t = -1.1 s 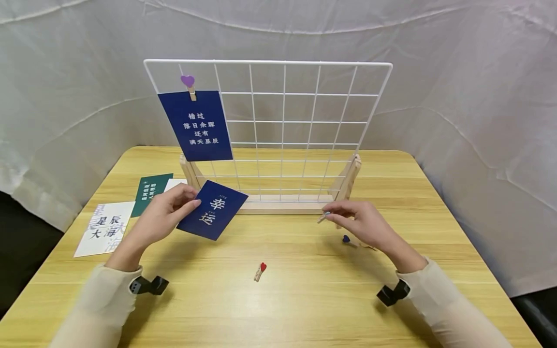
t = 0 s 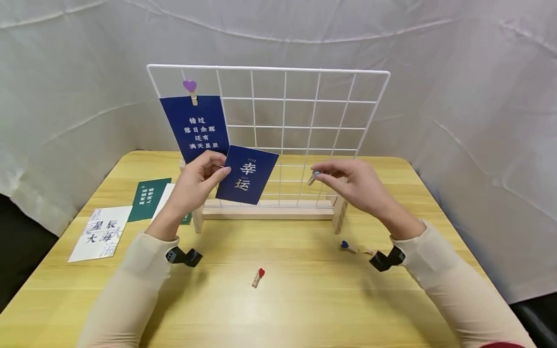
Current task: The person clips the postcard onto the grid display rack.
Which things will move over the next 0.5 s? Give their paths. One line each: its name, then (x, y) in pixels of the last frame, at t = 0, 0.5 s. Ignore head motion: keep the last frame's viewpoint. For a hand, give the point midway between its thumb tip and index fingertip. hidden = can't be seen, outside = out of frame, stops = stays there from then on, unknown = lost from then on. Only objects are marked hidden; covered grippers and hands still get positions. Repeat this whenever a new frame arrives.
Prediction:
light blue heart clothespin: (313, 178) (305, 150)
right hand: (316, 173) (309, 146)

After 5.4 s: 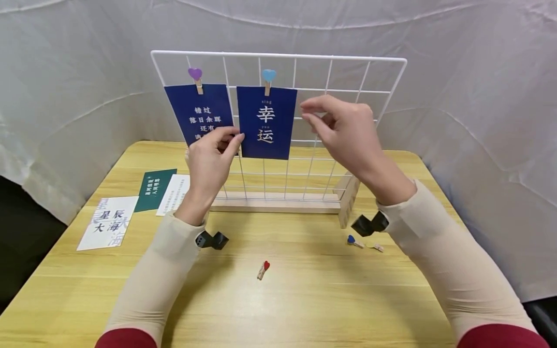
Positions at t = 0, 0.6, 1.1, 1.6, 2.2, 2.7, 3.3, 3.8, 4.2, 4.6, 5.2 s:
white postcard with green stripe: (176, 194) (176, 194) (176, 194) (176, 194) (176, 194) (176, 194) (176, 194) (176, 194) (185, 198) stops
left hand: (243, 133) (244, 149) (240, 169) (223, 184) (201, 194) (187, 188) (177, 185) (175, 186) (176, 190) (177, 192) (179, 199)
right hand: (305, 112) (325, 142) (333, 170) (342, 190) (348, 211) (351, 220) (352, 225) (351, 233) (350, 236) stops

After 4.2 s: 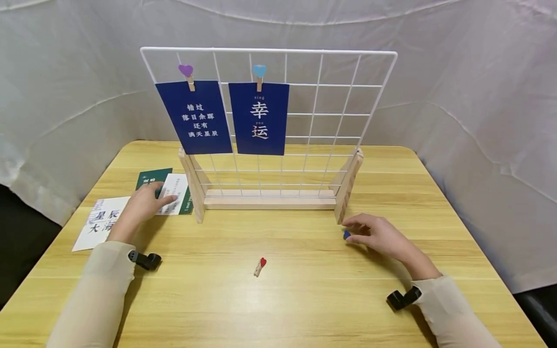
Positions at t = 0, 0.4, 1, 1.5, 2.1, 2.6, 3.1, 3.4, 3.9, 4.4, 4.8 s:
white postcard with green stripe: (176, 194) (177, 194) (178, 193) (178, 191) (178, 190) (173, 188) (168, 185) (164, 182) (158, 178) (150, 171) (145, 168)
left hand: (171, 189) (172, 191) (174, 198) (172, 198) (168, 191) (162, 185) (154, 180) (151, 176) (138, 170) (126, 165) (119, 161)

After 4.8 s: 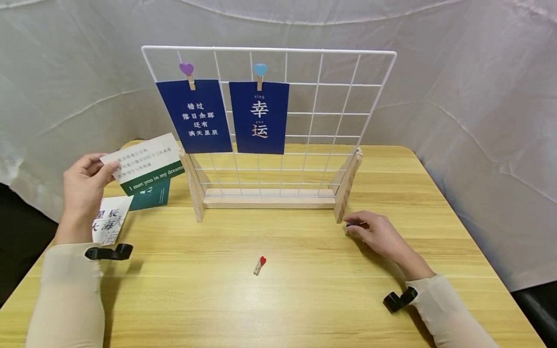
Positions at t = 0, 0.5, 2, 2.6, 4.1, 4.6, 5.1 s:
white postcard with green stripe: (146, 166) (148, 170) (133, 168) (157, 168) (208, 167) (223, 166) (234, 165)
dark blue heart clothespin: (348, 224) (346, 228) (348, 228) (347, 219) (338, 203) (333, 193) (331, 184)
left hand: (119, 160) (116, 160) (97, 157) (121, 154) (177, 151) (192, 150) (204, 149)
right hand: (348, 224) (347, 224) (350, 223) (351, 216) (343, 200) (337, 191) (335, 183)

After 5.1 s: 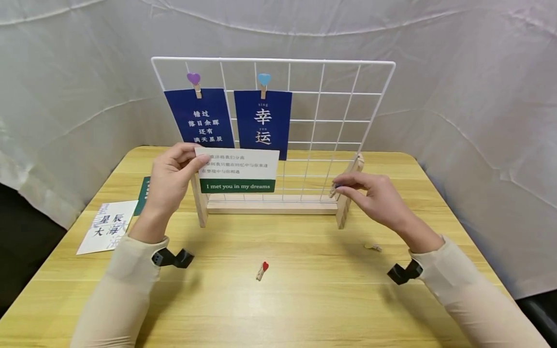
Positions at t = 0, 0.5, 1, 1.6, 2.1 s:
white postcard with green stripe: (238, 170) (243, 169) (253, 163) (281, 154) (293, 144)
dark blue heart clothespin: (333, 189) (332, 187) (329, 174) (330, 154) (331, 133)
left hand: (209, 154) (215, 153) (225, 146) (255, 138) (266, 128)
right hand: (337, 188) (335, 186) (334, 173) (333, 150) (335, 128)

